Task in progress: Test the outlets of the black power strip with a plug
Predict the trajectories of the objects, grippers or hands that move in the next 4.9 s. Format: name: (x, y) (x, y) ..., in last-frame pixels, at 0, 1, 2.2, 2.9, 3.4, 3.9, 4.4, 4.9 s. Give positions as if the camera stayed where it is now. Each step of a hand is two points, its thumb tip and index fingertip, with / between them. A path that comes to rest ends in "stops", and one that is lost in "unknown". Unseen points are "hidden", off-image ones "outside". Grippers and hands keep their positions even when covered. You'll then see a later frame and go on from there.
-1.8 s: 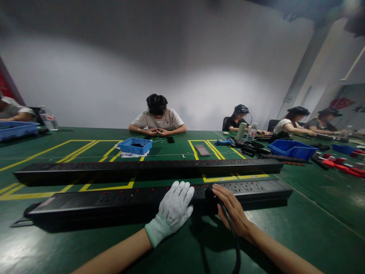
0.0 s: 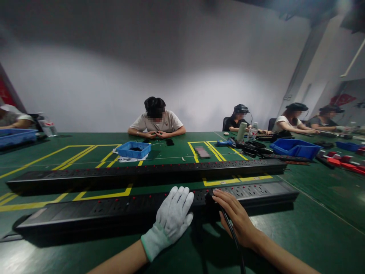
black plug with cable: (210, 199) (211, 198) (211, 196) (210, 205) (197, 188) (193, 201) (195, 199) (198, 199)
right hand: (225, 211)/(213, 197) (225, 210)/(217, 202) (222, 202)/(217, 201) (218, 215)/(215, 214) (203, 186)/(199, 185) (203, 207)/(197, 200) (206, 210)/(197, 202) (207, 212)/(197, 204)

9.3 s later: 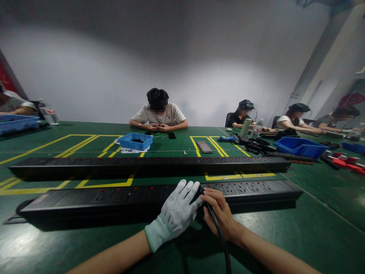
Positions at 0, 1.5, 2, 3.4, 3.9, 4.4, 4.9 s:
left hand: (197, 207)/(203, 196) (196, 207)/(202, 196) (195, 207)/(203, 195) (195, 206)/(203, 196) (195, 205)/(202, 196) (193, 205)/(203, 197) (189, 208)/(199, 196)
right hand: (209, 207)/(200, 197) (209, 207)/(201, 198) (210, 207)/(201, 197) (209, 206)/(201, 197) (209, 206)/(201, 198) (205, 192)/(203, 186) (207, 200)/(205, 198)

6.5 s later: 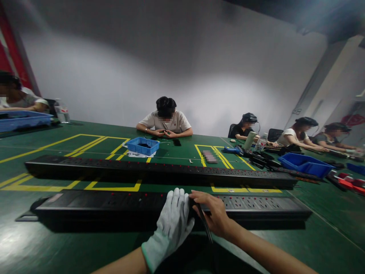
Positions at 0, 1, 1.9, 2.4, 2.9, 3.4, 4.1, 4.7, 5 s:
right hand: (196, 205)/(194, 201) (202, 222)/(193, 203) (204, 216)/(196, 210) (204, 218)/(196, 209) stops

